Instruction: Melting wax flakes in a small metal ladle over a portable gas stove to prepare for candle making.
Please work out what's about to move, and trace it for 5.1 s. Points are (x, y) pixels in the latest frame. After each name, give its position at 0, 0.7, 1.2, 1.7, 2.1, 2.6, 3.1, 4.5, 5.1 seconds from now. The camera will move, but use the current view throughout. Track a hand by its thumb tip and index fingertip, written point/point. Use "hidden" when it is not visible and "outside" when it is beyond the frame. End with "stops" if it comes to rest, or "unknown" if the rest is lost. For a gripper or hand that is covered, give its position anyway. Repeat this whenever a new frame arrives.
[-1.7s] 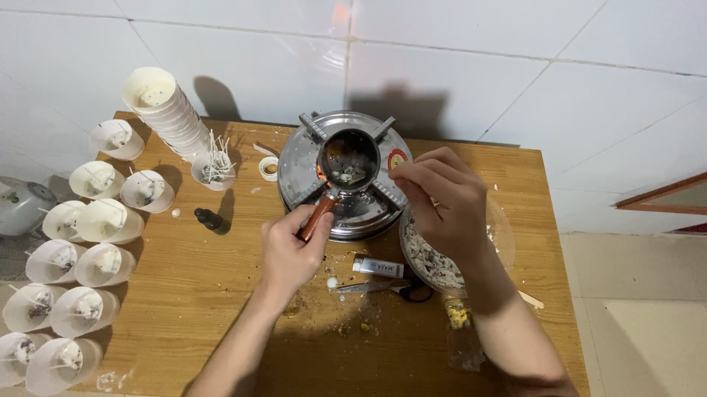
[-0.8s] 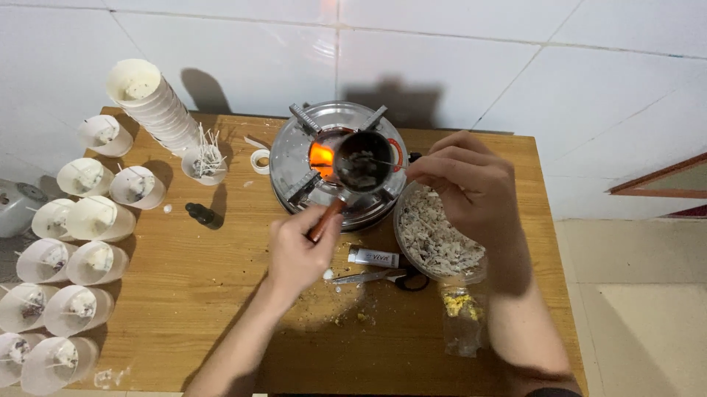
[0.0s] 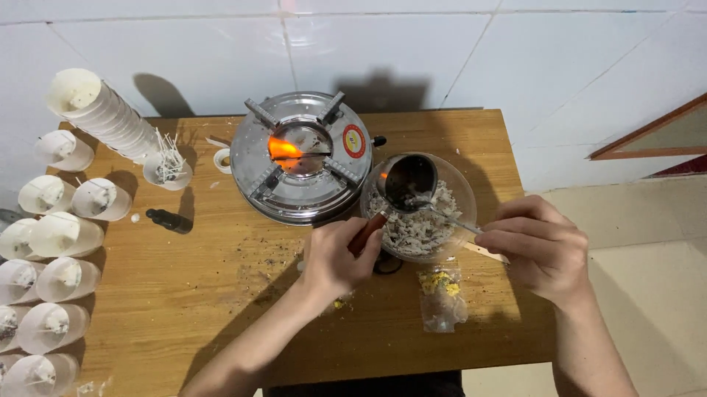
small metal ladle with wooden handle: (409, 184) (384, 167) (317, 138) (296, 135) (297, 135) (292, 137) (292, 135) (288, 139) (277, 134)
long metal spoon: (455, 223) (484, 195) (336, 140) (302, 126) (301, 141) (303, 132) (294, 156) (307, 132) (313, 143)
left hand: (377, 231)/(369, 247) (353, 216)/(360, 232) (301, 197)/(304, 205) (285, 193)/(292, 198) (287, 199)/(290, 202) (287, 198)/(290, 201) (283, 199)/(288, 202) (279, 200)/(285, 202) (279, 199)/(278, 200)
right hand: (502, 231)/(480, 238) (536, 188)/(522, 194) (343, 128)/(340, 131) (321, 127)/(314, 131) (317, 135)/(307, 141) (319, 133)/(311, 137) (307, 150)/(301, 153) (338, 126)/(324, 126) (345, 128)/(333, 130)

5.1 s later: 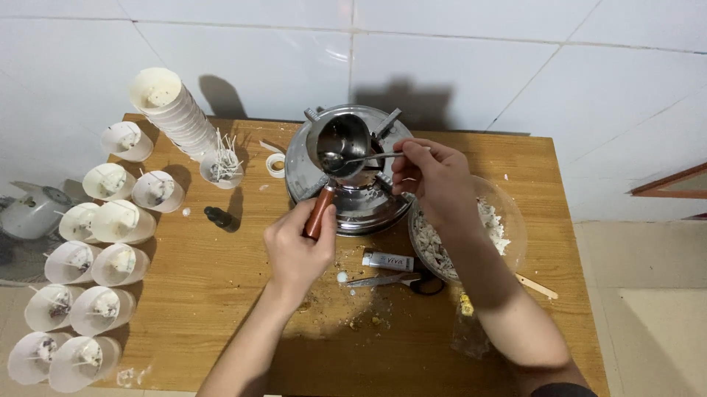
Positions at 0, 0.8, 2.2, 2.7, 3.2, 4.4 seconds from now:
small metal ladle with wooden handle: (340, 146) (358, 153) (342, 148) (350, 152) stops
long metal spoon: (373, 157) (392, 151) (384, 138) (386, 152) (385, 158) (381, 150)
right hand: (408, 145)/(395, 146) (408, 154)/(398, 155) (428, 130)/(411, 131) (417, 150)/(400, 155) (408, 155)/(395, 160) (426, 132)/(409, 140)

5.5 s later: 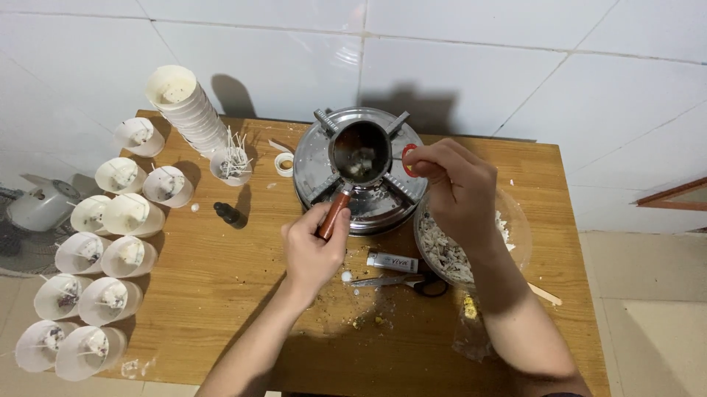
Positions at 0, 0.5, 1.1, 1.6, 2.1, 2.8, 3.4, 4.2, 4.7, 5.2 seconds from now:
long metal spoon: (395, 159) (395, 158) (396, 143) (398, 144) (383, 156) (384, 155) (389, 162) (389, 165) (385, 169) (385, 173)
right hand: (418, 152)/(403, 163) (420, 147)/(406, 157) (448, 131)/(428, 136) (433, 143)/(413, 149) (423, 141)/(406, 148) (417, 146)/(399, 154) (414, 155)/(401, 162) (411, 165)/(398, 172) (403, 182)/(399, 175) (402, 173)/(395, 179)

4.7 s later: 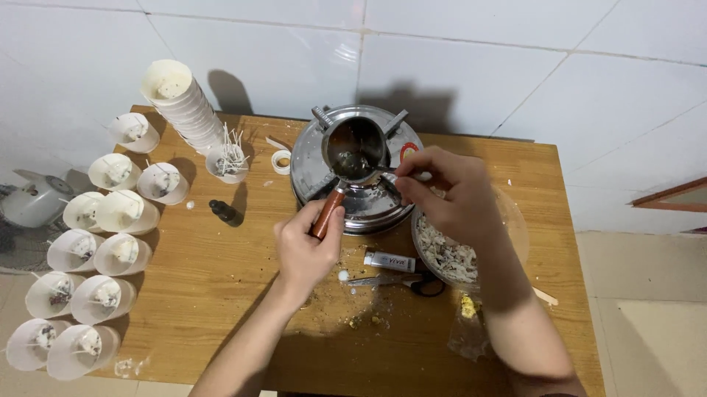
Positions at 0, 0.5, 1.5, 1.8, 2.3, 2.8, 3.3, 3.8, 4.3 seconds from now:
right hand: (402, 182)/(399, 175) (401, 172)/(394, 179) (399, 196)/(399, 200) (406, 193)/(404, 199) (416, 171)/(401, 173) (402, 174)/(389, 174) (404, 167)/(392, 173) (410, 165)/(396, 173) (409, 165)/(396, 174)

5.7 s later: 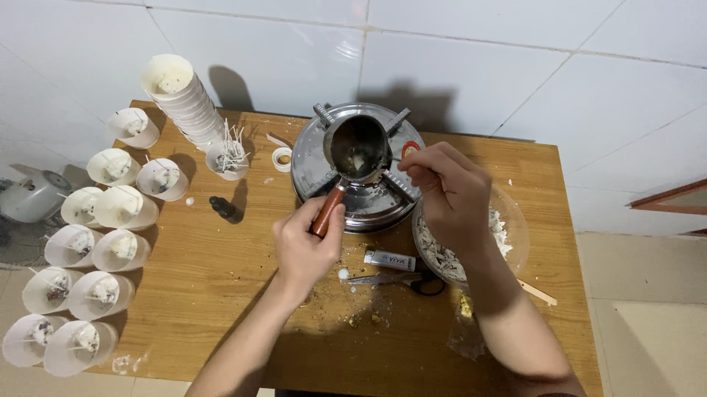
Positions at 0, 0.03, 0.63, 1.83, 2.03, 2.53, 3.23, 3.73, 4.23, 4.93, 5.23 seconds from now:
long metal spoon: (392, 159) (392, 155) (391, 149) (386, 160) (393, 153) (386, 154) (388, 155) (388, 141) (393, 151) (394, 142) (394, 145)
right hand: (413, 158)/(399, 167) (417, 156)/(401, 167) (432, 136)/(419, 144) (423, 145)/(413, 154) (430, 138)/(417, 144) (416, 152)/(401, 163) (424, 141)/(412, 148) (434, 145)/(413, 152) (412, 150)/(401, 161) (437, 135)/(420, 142) (431, 146)/(413, 155)

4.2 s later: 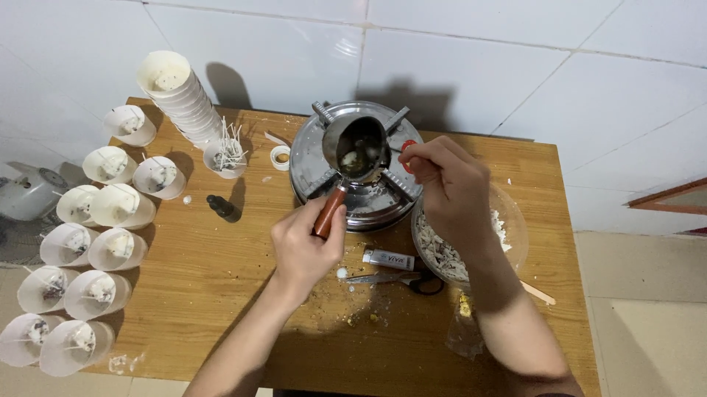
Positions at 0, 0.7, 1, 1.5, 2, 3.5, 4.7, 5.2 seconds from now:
long metal spoon: (393, 150) (395, 141) (395, 144) (393, 149) (388, 149) (381, 155) (433, 139) (385, 153)
right hand: (413, 149)/(402, 161) (438, 134)/(421, 142) (432, 145)/(414, 155) (417, 148)/(405, 160) (427, 137)/(414, 145) (412, 161)/(393, 172) (485, 154)/(466, 162) (410, 155)/(398, 162)

